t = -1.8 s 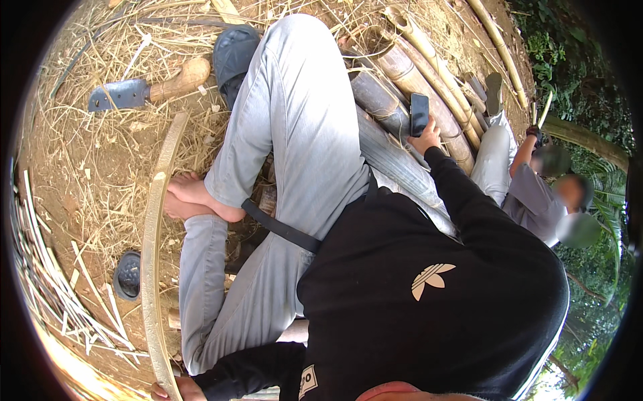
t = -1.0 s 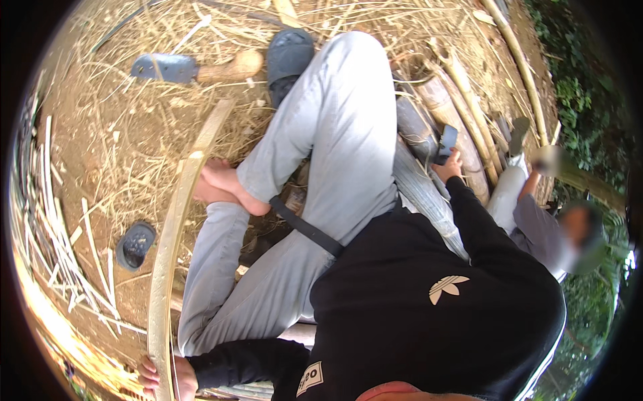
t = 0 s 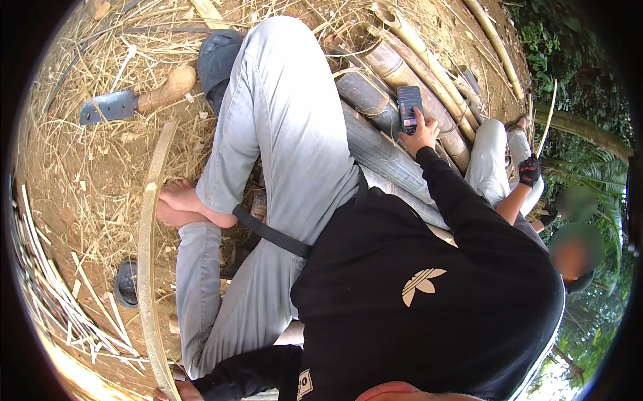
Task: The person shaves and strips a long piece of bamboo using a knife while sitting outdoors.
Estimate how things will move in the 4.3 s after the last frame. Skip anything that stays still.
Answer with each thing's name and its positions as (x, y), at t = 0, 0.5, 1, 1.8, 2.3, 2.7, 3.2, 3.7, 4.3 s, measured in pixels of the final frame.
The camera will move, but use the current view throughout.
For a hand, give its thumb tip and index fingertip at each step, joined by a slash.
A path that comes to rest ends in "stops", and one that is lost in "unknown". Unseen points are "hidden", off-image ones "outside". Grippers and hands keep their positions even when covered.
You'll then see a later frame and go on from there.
long flat bamboo slat: (145, 251) (145, 252) (144, 254) (151, 282) (158, 340) (164, 372) (170, 366) (129, 334) (101, 271)
thin bamboo sliver: hidden hidden hidden hidden (200, 329) (210, 373) (215, 380) (260, 380) outside
left hand: outside outside outside outside outside outside outside outside/(158, 395) outside
right hand: (402, 136)/(418, 109) (403, 135)/(420, 107) (402, 134)/(419, 100) (401, 95)/(426, 72) (197, 78)/(190, 65) (181, 98)/(163, 83) (170, 205)/(134, 205) (144, 145)/(116, 138) (149, 138)/(127, 121)

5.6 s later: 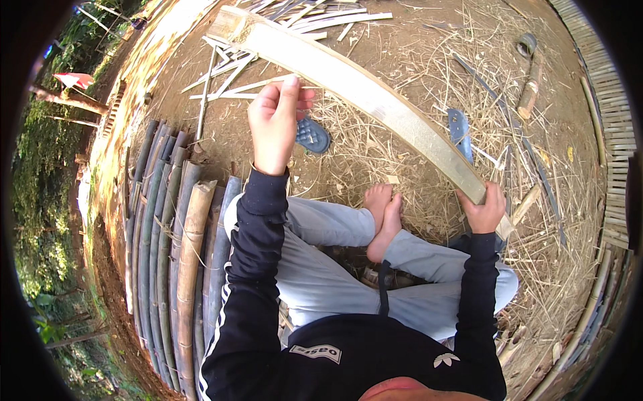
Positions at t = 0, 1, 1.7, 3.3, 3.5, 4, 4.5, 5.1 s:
long flat bamboo slat: (367, 93) (442, 83) (331, 172) (400, 220) stops
wooden-handled cleaver knife: (464, 155) (464, 155) (458, 169) (426, 187) (407, 212) (411, 212) (420, 198) (420, 184)
left hand: (288, 79)/(298, 86) (392, 222)/(383, 198) (208, 174)/(245, 144) (385, 312)/(365, 297) (386, 310)/(365, 298) (369, 308)/(356, 293) (386, 318)/(373, 302) (381, 316)/(370, 299)
right hand: (459, 190)/(481, 185) (463, 182)/(480, 183) (451, 183)/(467, 179) (440, 226)/(444, 220) (441, 221)/(446, 216) (428, 240)/(436, 229) (431, 236)/(435, 218) (434, 222)/(439, 213)

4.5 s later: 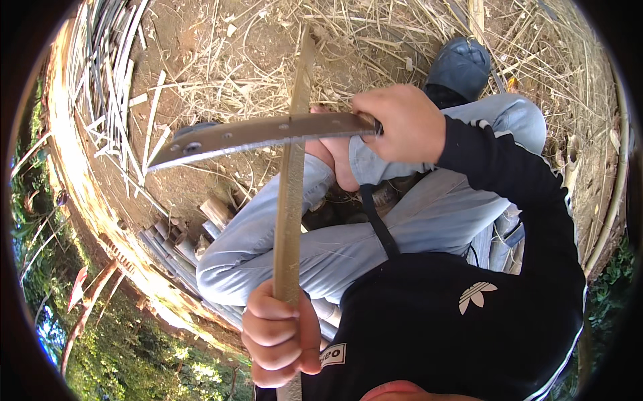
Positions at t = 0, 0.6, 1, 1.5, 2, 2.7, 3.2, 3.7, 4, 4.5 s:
long flat bamboo slat: (289, 211) (284, 216) (285, 211) (282, 218) (285, 221) (277, 221) (251, 196) (194, 228) (156, 218) (146, 214)
wooden-handled cleaver knife: (306, 127) (292, 110) (295, 150) (303, 98) (298, 164) (280, 168) (330, 47) (334, 30) (358, 33) outside
left hand: (319, 373)/(298, 362) (314, 372)/(291, 363) (315, 378)/(291, 365) (304, 370)/(286, 350) (316, 373)/(295, 351) (305, 370)/(283, 350) (237, 361)/(228, 346) (164, 299)/(167, 283) (140, 226)/(138, 214) (134, 226)/(153, 201)
right hand: (367, 154)/(352, 126) (358, 129)/(353, 113) (362, 137)/(355, 121) (361, 114)/(358, 100) (362, 119)/(356, 106) (341, 127)/(333, 110) (352, 76)/(356, 69) (359, 42)/(366, 37) (362, 40)/(367, 29) (364, 10)/(383, 2)

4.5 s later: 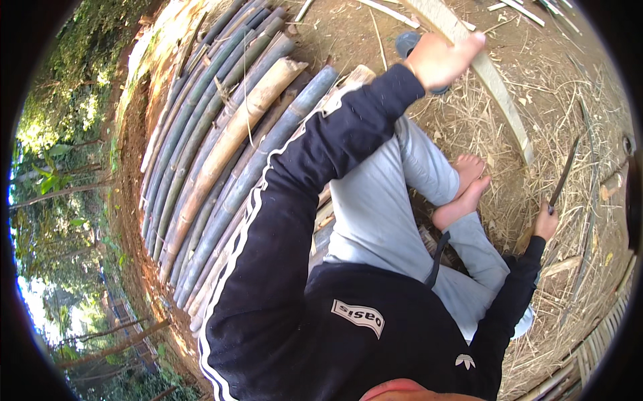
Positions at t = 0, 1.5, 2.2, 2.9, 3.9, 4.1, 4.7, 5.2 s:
long flat bamboo slat: (467, 48) (426, 55) (458, 59) (487, 95) (439, 52) (448, 49) (465, 64) (509, 153)
wooden-handled cleaver knife: (559, 190) (533, 193) (533, 193) (533, 193) (533, 193) (531, 199) (544, 189) (522, 158)
left hand: (475, 38)/(467, 54) outside (448, 26)/(448, 60) (435, 27)/(437, 67) outside outside (448, 31)/(437, 20) (491, 154)/(491, 128)
right hand: (541, 199)/(545, 209) (487, 220)/(488, 213) (532, 203)/(538, 199) (544, 210)/(543, 205) (574, 256)/(577, 262) (527, 207)/(537, 210) (528, 190)/(531, 195) (513, 212)/(525, 206)

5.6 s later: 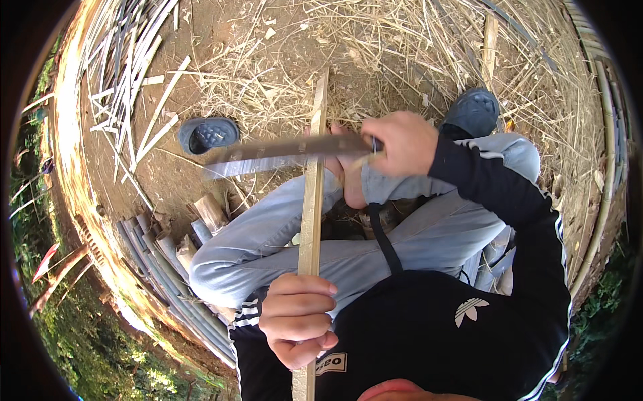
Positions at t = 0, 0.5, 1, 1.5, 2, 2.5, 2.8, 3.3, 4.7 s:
long flat bamboo slat: (310, 226) (314, 222) (320, 216) (321, 222) (317, 214) (319, 212) (318, 213) (310, 214) (254, 224)
wooden-handled cleaver knife: (321, 149) (319, 186) (324, 141) (325, 221) (319, 150) (334, 125) (332, 124) (309, 156) (332, 95)
left hand: (341, 334)/(321, 331) (344, 338)/(322, 334) (353, 335)/(331, 331) (355, 350)/(331, 335) (348, 351)/(323, 338) (349, 340)/(325, 335) (348, 350)/(325, 337) (339, 348)/(315, 336) (245, 340)/(229, 318)
right hand: (373, 158)/(377, 140) (378, 187)/(372, 168) (368, 163)/(364, 145) (369, 196)/(367, 173) (365, 167)/(362, 148) (364, 144)/(361, 127) (362, 143)/(362, 128) (357, 152)/(360, 138) (360, 117)/(367, 109)

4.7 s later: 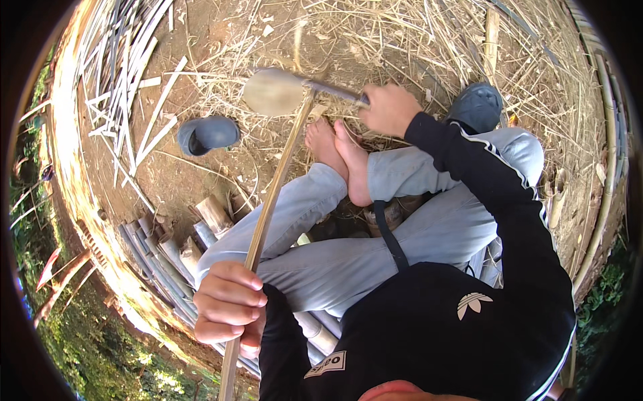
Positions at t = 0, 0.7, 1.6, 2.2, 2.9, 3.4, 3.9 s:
long flat bamboo slat: (261, 231) (200, 266) (293, 293) (280, 304) (311, 289) (290, 294) (283, 279)
wooden-handled cleaver knife: (337, 91) (365, 68) (395, 76) stops
left hand: (258, 352)/(240, 330) (197, 323)/(185, 297) (300, 356)/(315, 327) (301, 343)/(295, 330) (317, 353)/(336, 331) (313, 343)/(306, 331) (305, 344)/(296, 331)
right hand: (365, 114)/(372, 105) (380, 85)/(394, 79) (330, 257)/(322, 245) (344, 226)/(357, 213) (345, 257)/(341, 255) (337, 245)/(337, 241) (365, 108)/(365, 74)

